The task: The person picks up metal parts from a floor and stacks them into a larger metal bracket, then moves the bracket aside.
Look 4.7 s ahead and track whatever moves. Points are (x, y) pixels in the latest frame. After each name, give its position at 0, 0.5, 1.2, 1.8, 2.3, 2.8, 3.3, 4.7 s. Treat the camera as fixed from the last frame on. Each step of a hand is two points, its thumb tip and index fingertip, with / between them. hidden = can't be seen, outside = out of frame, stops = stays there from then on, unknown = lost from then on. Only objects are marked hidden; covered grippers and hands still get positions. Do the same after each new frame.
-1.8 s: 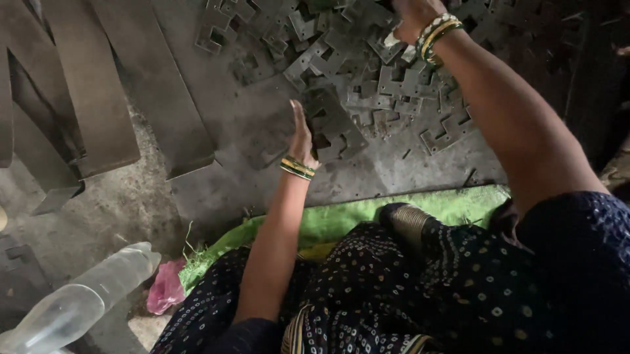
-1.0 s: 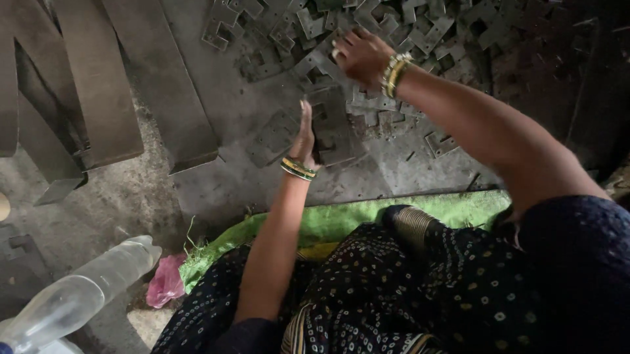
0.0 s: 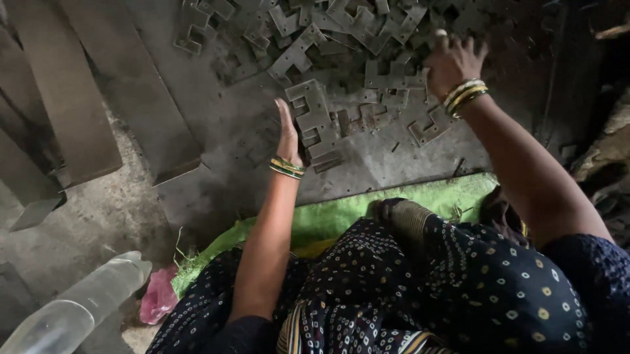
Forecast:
stack of notched metal hinge plates: (314, 122) (325, 120) (307, 127) (301, 134) (298, 129) (315, 136) (328, 140) (318, 131)
left hand: (275, 103)/(303, 95) (294, 102)/(318, 98) (294, 115)/(305, 110) (288, 123)/(301, 119) (281, 112)/(305, 115) (298, 118)/(313, 118) (310, 124)/(316, 117) (295, 119)/(312, 117)
right hand: (434, 75)/(430, 59) (395, 84)/(396, 74) (394, 60)/(402, 45) (369, 30)/(376, 11) (377, 146)/(369, 137) (434, 127)/(417, 112) (406, 82)/(420, 57) (382, 103)/(369, 96)

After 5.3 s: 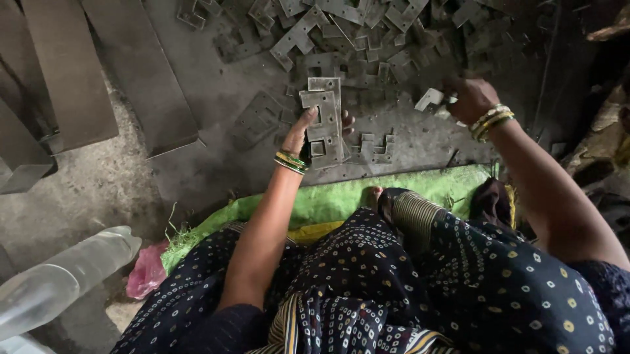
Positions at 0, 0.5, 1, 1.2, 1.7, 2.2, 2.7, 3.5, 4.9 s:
stack of notched metal hinge plates: (324, 122) (326, 117) (330, 121) (330, 114) (319, 117) (312, 119) (337, 110) (308, 126) (294, 116)
dark notched metal hinge plate: hidden (402, 86) (388, 75) (368, 78) hidden hidden hidden hidden hidden
left hand: (313, 111)/(338, 110) (314, 110)/(328, 108) (316, 106)/(329, 102) (309, 108)/(332, 97) (301, 107)/(318, 102) (291, 106)/(317, 103) (323, 102)/(339, 98) (276, 109)/(302, 104) (277, 116)/(297, 103)
right hand: (447, 96)/(446, 87) (421, 81)/(423, 78) (405, 71)/(403, 59) (398, 74)/(388, 57) (371, 115)/(363, 101) (386, 115)/(377, 104) (394, 125)/(389, 105) (369, 86)/(375, 62) (403, 49)/(399, 36)

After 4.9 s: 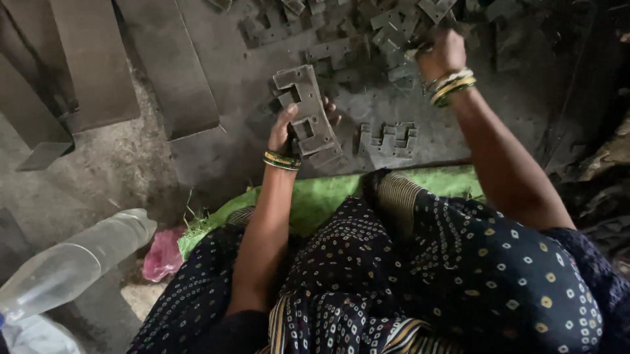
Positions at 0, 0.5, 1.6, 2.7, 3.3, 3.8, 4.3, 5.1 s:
stack of notched metal hinge plates: (308, 112) (320, 109) (308, 112) (290, 116) (289, 116) (294, 109) (288, 111) (245, 124)
notched metal hinge plate: (335, 54) (335, 54) hidden (334, 62) (296, 91) hidden hidden hidden
left hand: (292, 111)/(312, 99) (292, 94)/(313, 85) (293, 103)/(310, 100) (265, 105)/(279, 95) (261, 101)/(285, 89) (264, 104)/(287, 90) (262, 106)/(276, 97) (217, 126)/(248, 105)
right hand: (419, 47)/(415, 34) (405, 60)/(422, 35) (346, 84)/(337, 60) (328, 95)/(346, 67) (347, 67)/(350, 41) (367, 60)/(382, 48) (370, 30)/(370, 14) (364, 50)/(371, 25)

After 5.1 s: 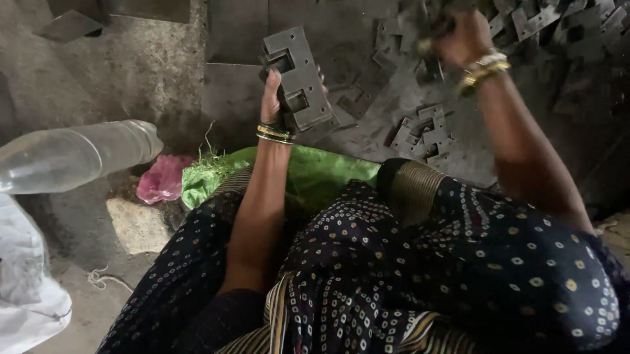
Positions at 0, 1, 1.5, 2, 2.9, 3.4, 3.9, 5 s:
stack of notched metal hinge plates: (297, 81) (308, 87) (291, 89) (289, 95) (323, 84) (359, 77) (345, 81) (346, 84)
left hand: (271, 72)/(306, 62) (277, 82)/(298, 76) (266, 82)/(302, 74) (254, 81)/(283, 70) (313, 73)/(324, 69) (357, 99)/(351, 68) (305, 59)/(315, 40) (271, 60)/(252, 58)
right hand: (427, 46)/(443, 24) (364, 61)/(364, 21) (382, 94)/(360, 80) (346, 56)/(324, 26) (352, 71)/(372, 27) (354, 105)/(369, 58) (350, 107)/(373, 52) (355, 104)/(368, 61)

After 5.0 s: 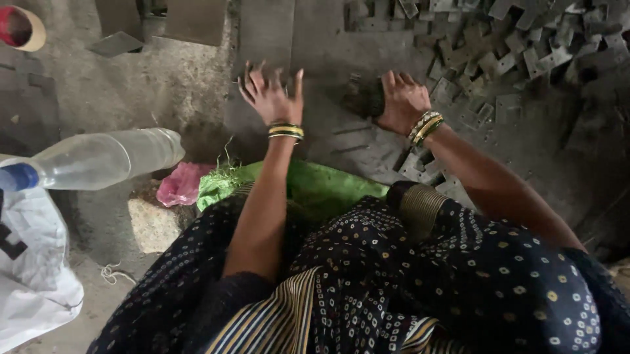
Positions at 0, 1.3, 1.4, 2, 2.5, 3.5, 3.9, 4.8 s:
small stack of notched metal hinge plates: hidden hidden hidden (362, 56) (350, 64) (369, 18) (339, 38) (368, 83)
left hand: (300, 71)/(282, 69) (286, 108)/(269, 112) (286, 104)/(269, 112) (333, 94)/(338, 71) (337, 80)/(336, 61) (366, 42)/(340, 16) (342, 72)/(341, 53) (362, 58)/(365, 50)
right hand: (374, 117)/(388, 77) outside outside (441, 61)/(456, 32) (463, 140)/(470, 120) (474, 27)/(476, 26) (462, 19)/(464, 18) (452, 50)/(457, 38)

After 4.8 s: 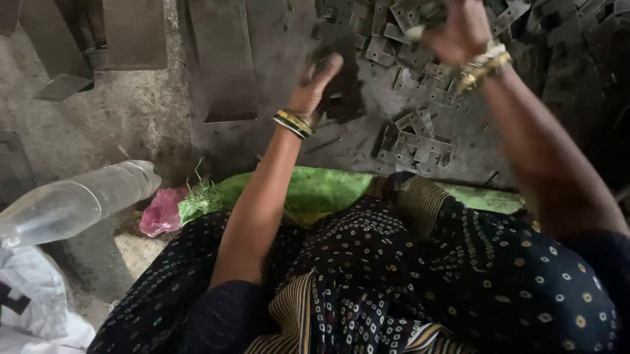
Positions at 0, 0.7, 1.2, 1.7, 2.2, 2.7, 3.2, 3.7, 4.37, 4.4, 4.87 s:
small stack of notched metal hinge plates: (338, 87) (342, 94) (314, 92) (325, 102) (328, 95) (335, 92) (352, 103) (354, 101) (344, 98) (345, 98) (351, 105)
notched metal hinge plate: hidden hidden (505, 18) (505, 18) (505, 18) (480, 33) hidden hidden hidden hidden hidden
left hand: (326, 62)/(329, 50) (331, 67)/(328, 71) (311, 82)/(305, 70) (319, 86)/(323, 76) (311, 77)/(315, 72) (317, 74)/(323, 68) (336, 79)/(342, 77) (336, 77)/(350, 75) (316, 76)/(337, 74) (318, 77)/(342, 74) (337, 82)/(335, 95)
right hand: (423, 34)/(427, 20) (410, 33)/(419, 4) (426, 60)/(415, 41) (396, 54)/(406, 27) (401, 74)/(393, 56) (470, 63)/(509, 36) (479, 48)/(512, 34) (490, 51)/(495, 43) (444, 49)/(464, 31) (444, 48)/(459, 32) (439, 32)/(431, 11)

